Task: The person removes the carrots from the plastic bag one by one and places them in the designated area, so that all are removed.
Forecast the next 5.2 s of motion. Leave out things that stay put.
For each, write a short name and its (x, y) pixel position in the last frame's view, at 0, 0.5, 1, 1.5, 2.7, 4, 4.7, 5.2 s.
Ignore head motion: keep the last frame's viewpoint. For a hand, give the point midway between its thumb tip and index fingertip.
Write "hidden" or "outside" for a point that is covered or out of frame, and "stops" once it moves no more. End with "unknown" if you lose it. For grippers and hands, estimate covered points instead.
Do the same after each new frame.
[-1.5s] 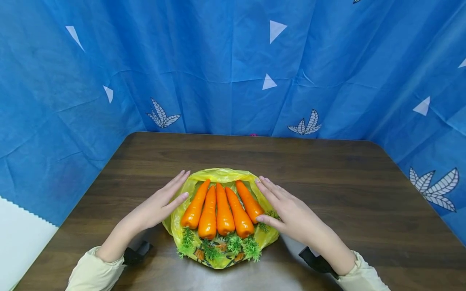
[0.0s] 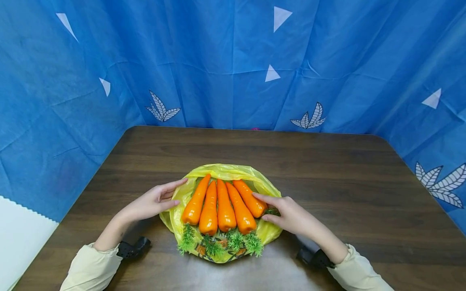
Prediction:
orange carrot with green leaves: (250, 200) (252, 200) (246, 198) (275, 173) (282, 184) stops
right hand: (257, 208) (262, 207) (267, 203) (293, 188) (299, 195) (308, 176) (256, 203) (241, 214)

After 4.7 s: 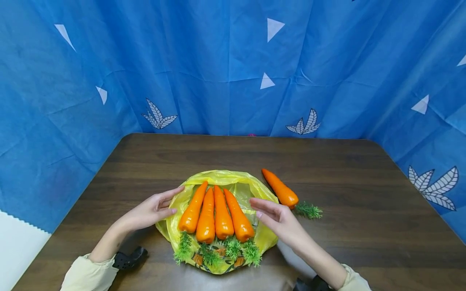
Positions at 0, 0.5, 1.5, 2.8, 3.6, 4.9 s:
orange carrot with green leaves: (240, 217) (240, 217) (237, 214) (242, 204) (280, 169) (301, 175)
right hand: (253, 208) (239, 219) (235, 223) (248, 210) (294, 179) (309, 181)

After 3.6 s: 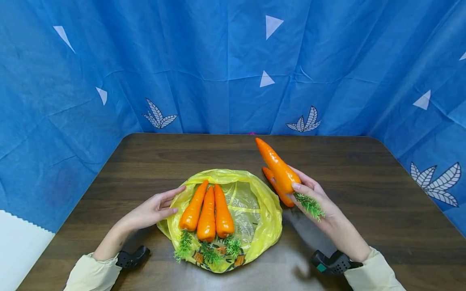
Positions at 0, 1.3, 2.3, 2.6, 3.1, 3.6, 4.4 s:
orange carrot with green leaves: (279, 167) (301, 173) (291, 181) stops
right hand: (294, 177) (309, 179) (301, 187) (303, 183) (311, 174) (309, 164) (260, 176)

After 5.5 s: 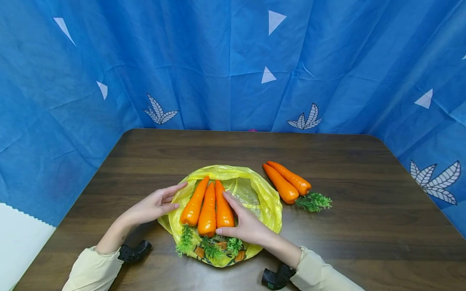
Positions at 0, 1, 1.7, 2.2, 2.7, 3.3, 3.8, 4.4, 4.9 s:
orange carrot with green leaves: (224, 207) (227, 203) (227, 202) (226, 199) (231, 192) (244, 177) (267, 162) (299, 156) (313, 156)
right hand: (218, 212) (225, 208) (227, 205) (229, 201) (235, 195) (251, 181) (272, 167) (307, 162) (321, 160)

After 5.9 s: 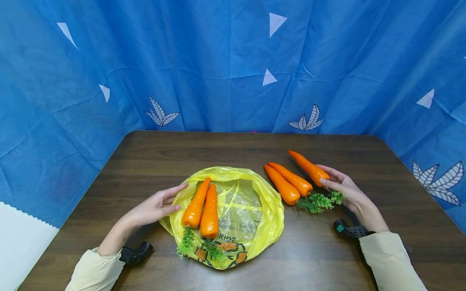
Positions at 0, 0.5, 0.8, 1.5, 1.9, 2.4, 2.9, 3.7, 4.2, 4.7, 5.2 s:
orange carrot with green leaves: (210, 213) (210, 213) (210, 213) (210, 213) (210, 213) (210, 213) (210, 213) (210, 213) (210, 211) (215, 204) (217, 203)
right hand: (320, 173) (317, 176) (315, 177) (320, 171) (334, 159) (325, 150) (264, 163) (210, 202) (205, 214) (212, 209) (213, 209)

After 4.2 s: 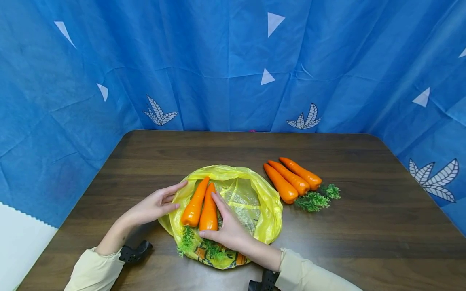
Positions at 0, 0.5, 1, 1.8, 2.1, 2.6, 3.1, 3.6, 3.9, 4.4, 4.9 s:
orange carrot with green leaves: (209, 210) (214, 203) (216, 202) (218, 202) (218, 201) (225, 188) (255, 168) (303, 147) (324, 146) (323, 160) (313, 166)
right hand: (204, 213) (211, 208) (212, 207) (217, 203) (217, 202) (227, 190) (262, 171) (314, 151) (335, 150) (333, 162) (324, 169)

